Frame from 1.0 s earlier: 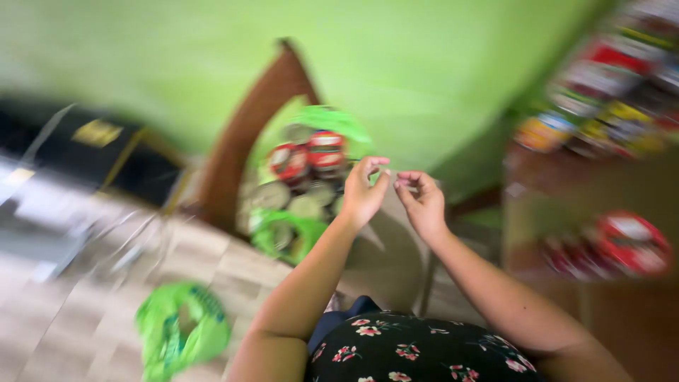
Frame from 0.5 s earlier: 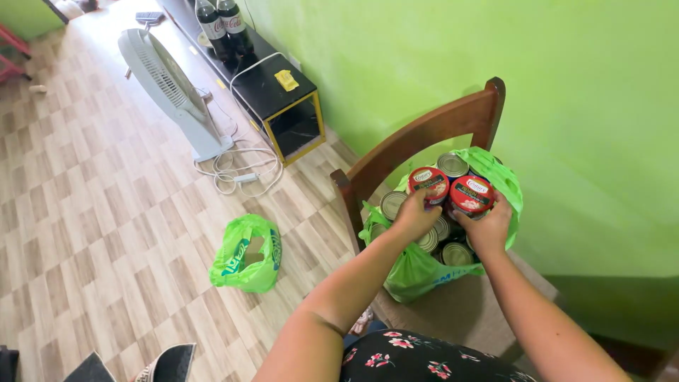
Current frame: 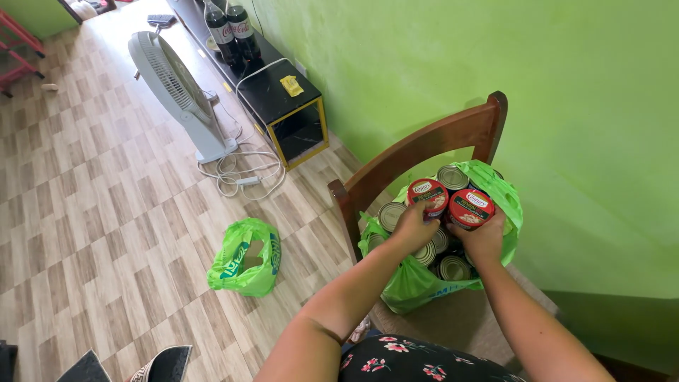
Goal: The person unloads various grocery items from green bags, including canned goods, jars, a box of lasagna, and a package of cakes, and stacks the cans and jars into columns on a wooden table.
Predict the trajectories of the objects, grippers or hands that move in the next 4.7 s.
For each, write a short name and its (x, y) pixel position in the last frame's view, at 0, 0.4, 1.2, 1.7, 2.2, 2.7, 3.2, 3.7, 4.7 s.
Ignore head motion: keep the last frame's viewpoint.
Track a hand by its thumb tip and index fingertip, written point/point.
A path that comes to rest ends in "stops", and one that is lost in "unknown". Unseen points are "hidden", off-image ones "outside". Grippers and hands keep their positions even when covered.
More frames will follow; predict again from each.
stack of red Century tuna cans: (470, 209) (472, 208) (472, 209) (472, 212) (473, 211) (472, 209) (470, 208) (466, 207) (501, 218)
left hand: (438, 222)/(432, 204) (438, 222)/(432, 203) (436, 221)/(432, 204) (436, 222)/(431, 204) (444, 239)/(445, 199) (463, 244)/(446, 192) (465, 243)/(445, 189) (462, 242)/(441, 191) (459, 243)/(434, 192)
right hand: (447, 226)/(491, 204) (446, 224)/(493, 204) (445, 224)/(495, 205) (445, 226)/(494, 210) (449, 229)/(500, 207) (446, 229)/(494, 200) (447, 229)/(492, 197) (444, 228)/(487, 193) (475, 232)/(522, 211)

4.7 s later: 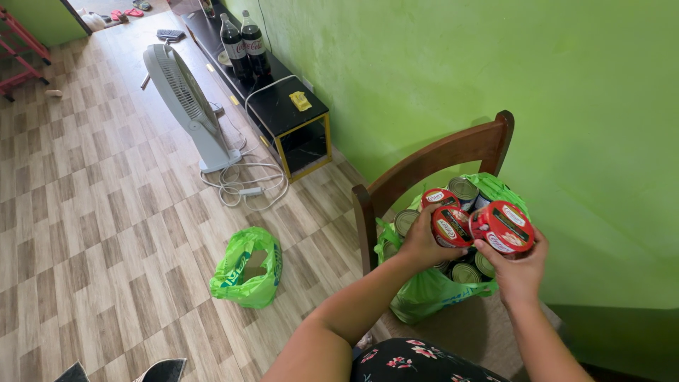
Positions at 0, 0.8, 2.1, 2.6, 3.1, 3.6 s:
stack of red Century tuna cans: (505, 229) (516, 243) (514, 245) (518, 247) (534, 253) (569, 297)
red Century tuna cans: (452, 227) (456, 225) (457, 225) (462, 227) (474, 229) (506, 251)
left hand: (464, 255)/(438, 205) (468, 249)/(438, 206) (469, 248)/(444, 203) (472, 250)/(447, 203) (483, 253)/(458, 205) (511, 279)/(497, 223)
right hand: (479, 244)/(525, 224) (494, 256)/(536, 241) (492, 259)/(528, 237) (496, 261)/(533, 241) (506, 266)/(547, 248) (533, 300)/(598, 298)

